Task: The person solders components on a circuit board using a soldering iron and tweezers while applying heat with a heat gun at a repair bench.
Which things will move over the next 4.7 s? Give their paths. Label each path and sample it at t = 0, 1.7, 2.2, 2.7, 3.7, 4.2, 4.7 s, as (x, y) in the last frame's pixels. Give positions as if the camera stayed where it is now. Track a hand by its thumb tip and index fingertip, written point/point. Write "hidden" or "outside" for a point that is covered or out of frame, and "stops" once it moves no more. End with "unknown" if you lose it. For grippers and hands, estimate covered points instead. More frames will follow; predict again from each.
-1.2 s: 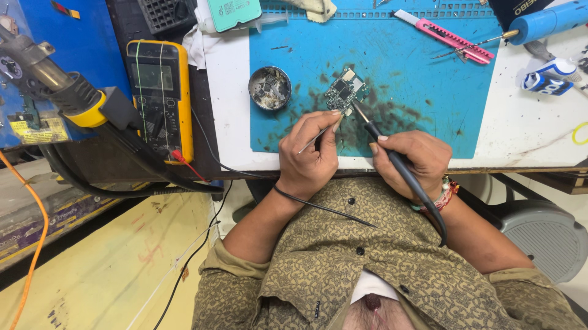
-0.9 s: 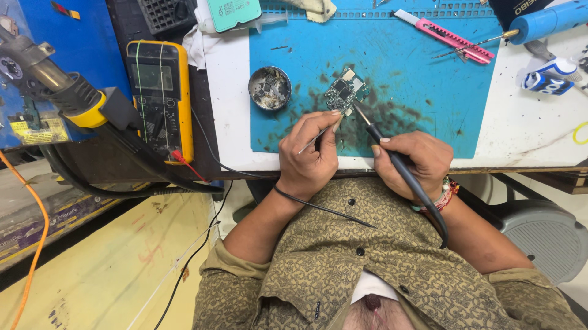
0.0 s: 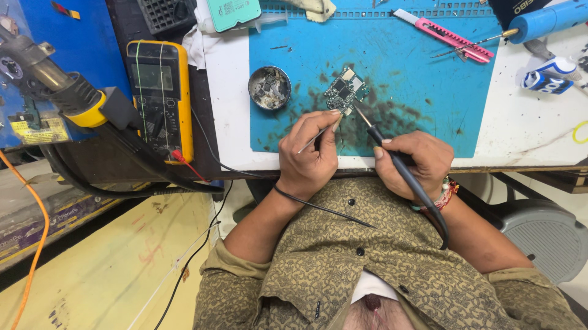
metal tweezers: (317, 137) (328, 137) (327, 143) (322, 142) (355, 212) (426, 161) (413, 165)
left hand: (334, 122)/(334, 116) (333, 132)/(339, 122) (330, 133)/(332, 125) (338, 133)/(336, 123) (371, 218)/(355, 207) unknown

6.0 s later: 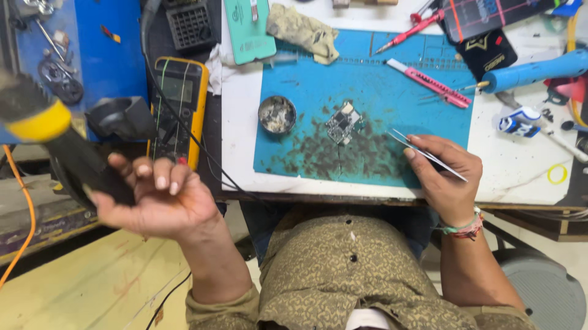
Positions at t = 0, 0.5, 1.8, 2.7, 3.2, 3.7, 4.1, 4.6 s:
metal tweezers: (428, 155) (428, 151) hidden (457, 170) (457, 145) (444, 149) (448, 175) (431, 171)
black and yellow heat gun: (39, 122) (161, 135) (238, 194) (239, 191) (248, 196) (270, 170) (282, 163) (283, 173)
left hand: (91, 200)/(117, 160) (159, 221)/(145, 173) (164, 252)/(185, 234) (171, 247)/(189, 234) (171, 248)/(190, 235) (229, 200)/(224, 206) (251, 188)/(244, 197) (257, 191)/(250, 202)
right hand: (410, 153)/(414, 139) (412, 145)/(416, 134) (405, 154)/(400, 126) (544, 168)/(457, 166) (506, 136)/(448, 140) (419, 142)/(425, 135) (422, 159)/(427, 156) (422, 160)/(423, 156)

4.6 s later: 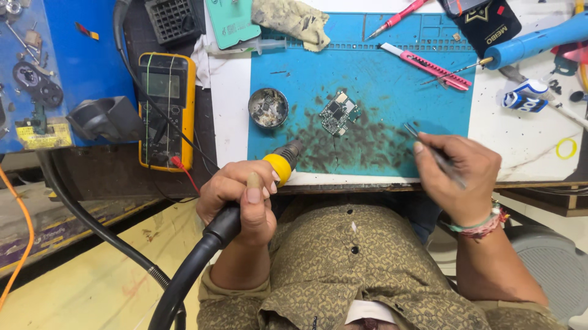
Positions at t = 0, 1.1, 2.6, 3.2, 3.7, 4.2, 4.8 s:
metal tweezers: (435, 156) (427, 138) (472, 107) (405, 140) (398, 139) (394, 142) (393, 141)
black and yellow heat gun: (277, 169) (276, 166) (277, 165) (325, 94) (328, 75) (325, 72) (325, 70)
left hand: (254, 186)/(248, 196) (255, 185)/(249, 197) (259, 183)/(253, 193) (323, 28)/(306, 56) (319, 30)/(304, 61) (322, 27)/(307, 59) (322, 25)/(305, 58)
right hand: (425, 145)/(427, 140) (410, 135)/(414, 124) (493, 114)/(486, 113) (389, 136)/(393, 126) (383, 133)/(386, 124) (379, 134)/(384, 127) (375, 135)/(380, 127)

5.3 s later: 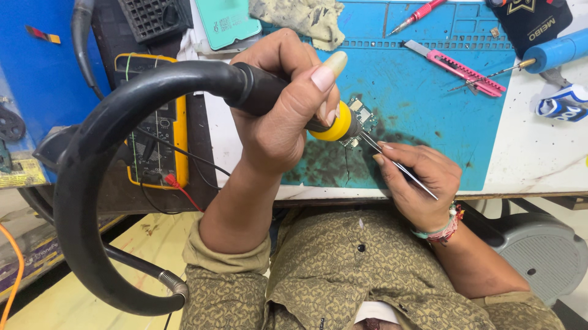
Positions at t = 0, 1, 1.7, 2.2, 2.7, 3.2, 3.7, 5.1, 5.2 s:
black and yellow heat gun: (332, 121) (334, 123) (341, 128) stops
left hand: (328, 67)/(306, 104) (329, 69)/(307, 105) (337, 76)/(314, 109) (333, 76)/(310, 109) (347, 78)/(320, 111) (349, 81)/(322, 117) stops
right hand: (379, 157)/(385, 148) (378, 157)/(386, 148) (392, 156)/(402, 146) (389, 158)/(400, 151) (384, 160)/(394, 154) stops

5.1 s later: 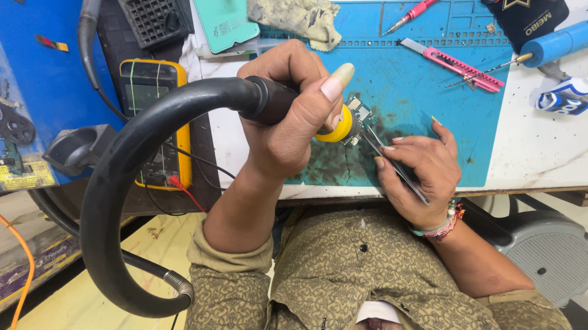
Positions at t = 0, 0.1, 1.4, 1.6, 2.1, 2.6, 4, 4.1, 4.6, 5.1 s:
black and yellow heat gun: (335, 124) (336, 124) (334, 123) (334, 123) (335, 123) (335, 123) (333, 124) (334, 124) (334, 127) outside
left hand: (336, 81)/(314, 113) (337, 81)/(316, 113) (336, 80)/(313, 112) (336, 81)/(314, 113) (335, 80)/(315, 112) (333, 81)/(314, 113) (334, 81)/(313, 113) (335, 80)/(313, 112) (328, 83)/(304, 116) outside/(187, 306)

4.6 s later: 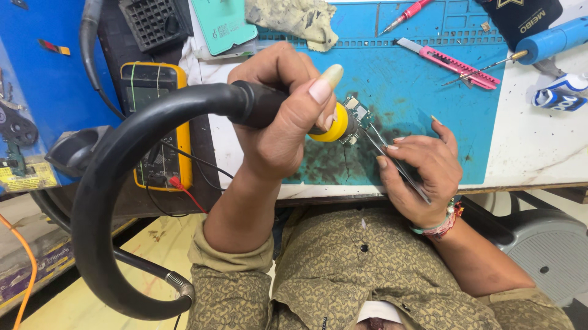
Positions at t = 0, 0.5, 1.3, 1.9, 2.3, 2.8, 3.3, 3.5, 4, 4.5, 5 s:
metal tweezers: (398, 165) (398, 168) (391, 172) (395, 163) (437, 138) (432, 141) (435, 148) (435, 148) (345, 172) (334, 169) (327, 169)
black and yellow heat gun: (331, 123) (259, 283) (61, 129) (65, 151) stops
small green circuit board: (353, 118) (353, 118) (353, 118) (353, 118) (343, 124) (342, 121) stops
small round metal tin: hidden (264, 121) (264, 121) (264, 121) (264, 121) (264, 121) (264, 121) (273, 125) (296, 148) stops
left hand: (325, 81)/(302, 113) outside/(188, 299) (66, 194)/(83, 170) (301, 170)/(295, 163) (340, 156)/(316, 119) (343, 153)/(323, 122) (286, 141)/(231, 112) (294, 140)/(248, 113) (317, 162)/(273, 147) stops
right hand: (383, 156)/(392, 151) (383, 161)/(393, 156) (376, 164)/(384, 160) (384, 158)/(391, 152) (422, 137)/(436, 129) (420, 136)/(431, 131) (425, 138)/(434, 137) (422, 143)/(431, 140) (333, 173)/(332, 160) (323, 172)/(318, 160) (321, 174)/(315, 166)

